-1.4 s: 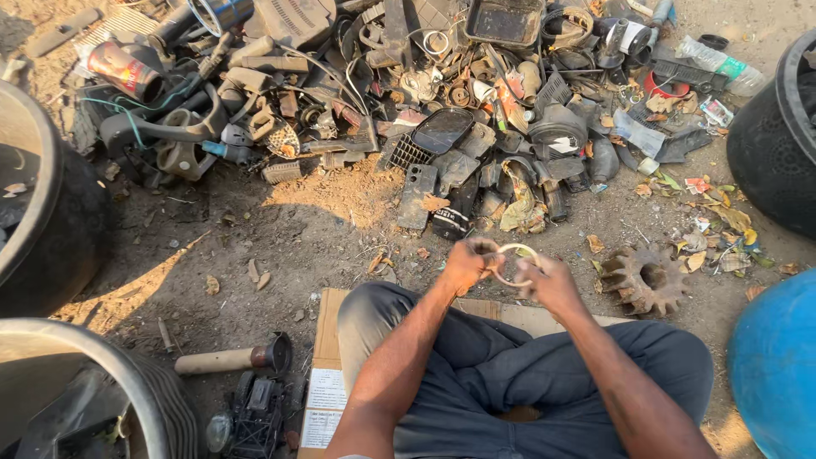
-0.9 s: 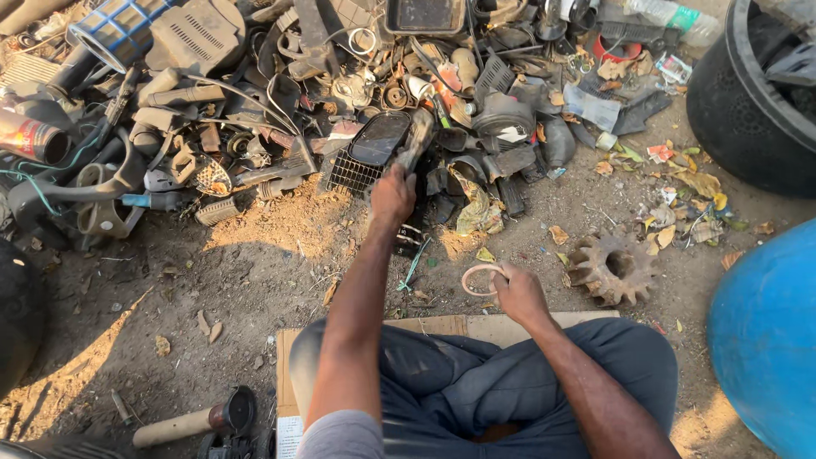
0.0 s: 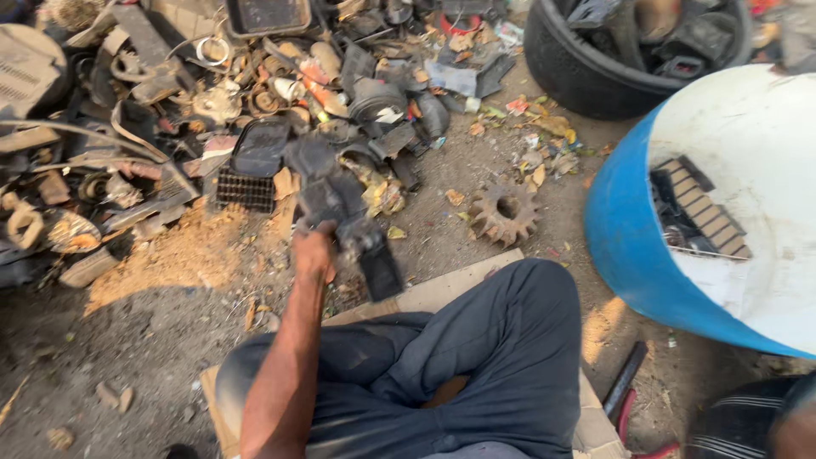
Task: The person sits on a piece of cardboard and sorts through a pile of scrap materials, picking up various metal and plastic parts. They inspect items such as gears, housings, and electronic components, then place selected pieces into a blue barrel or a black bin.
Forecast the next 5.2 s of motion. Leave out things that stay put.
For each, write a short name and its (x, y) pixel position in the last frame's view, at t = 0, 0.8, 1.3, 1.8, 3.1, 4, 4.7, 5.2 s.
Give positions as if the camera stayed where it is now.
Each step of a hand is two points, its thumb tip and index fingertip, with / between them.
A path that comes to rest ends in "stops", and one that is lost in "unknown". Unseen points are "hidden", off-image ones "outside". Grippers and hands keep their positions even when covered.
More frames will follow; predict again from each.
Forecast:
flat dark grey plastic parts: (342, 214) (396, 233) (389, 230) (398, 220) (386, 223) (415, 200) (593, 10) (593, 10)
small black plastic tray: (260, 147) (260, 147) (278, 138) (363, 211) (354, 224) (388, 182) hidden hidden
left hand: (331, 225)/(324, 219) (357, 229)/(355, 219) (286, 165)/(269, 159) (266, 204)/(267, 208) (313, 233)/(308, 205) (285, 242)/(286, 239) (290, 241)/(277, 239) (324, 242)/(307, 234)
right hand: (739, 377)/(765, 371) (408, 224)/(425, 203) (404, 246)/(400, 229) (403, 221)/(410, 201) (393, 232)/(397, 212) (426, 208)/(427, 199) (571, 80)/(580, 80) (379, 240)/(378, 224)

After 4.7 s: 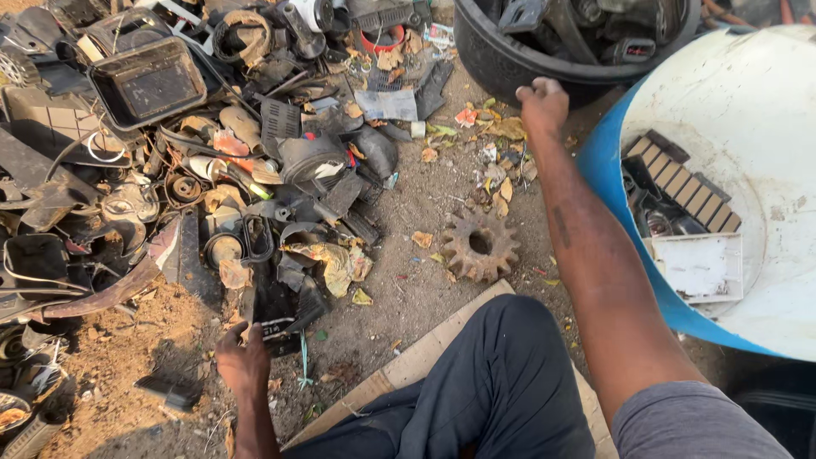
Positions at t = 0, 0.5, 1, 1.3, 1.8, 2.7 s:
black sock with white lettering: (274, 310) (287, 289) (359, 266) (488, 151) (541, 154) (541, 154)
grey shoe insole: hidden hidden (303, 323) (309, 311) (341, 332) hidden
left hand: (258, 325)/(243, 326) (296, 317)/(275, 313) (277, 326)/(271, 326) (289, 326)/(277, 326) (321, 348)/(320, 343) (289, 320)/(258, 313)
right hand: (516, 81)/(525, 78) (352, 313)/(347, 292) (352, 279)/(357, 267) (501, 160)/(502, 139) (341, 311)/(340, 305) (354, 202)/(338, 188)

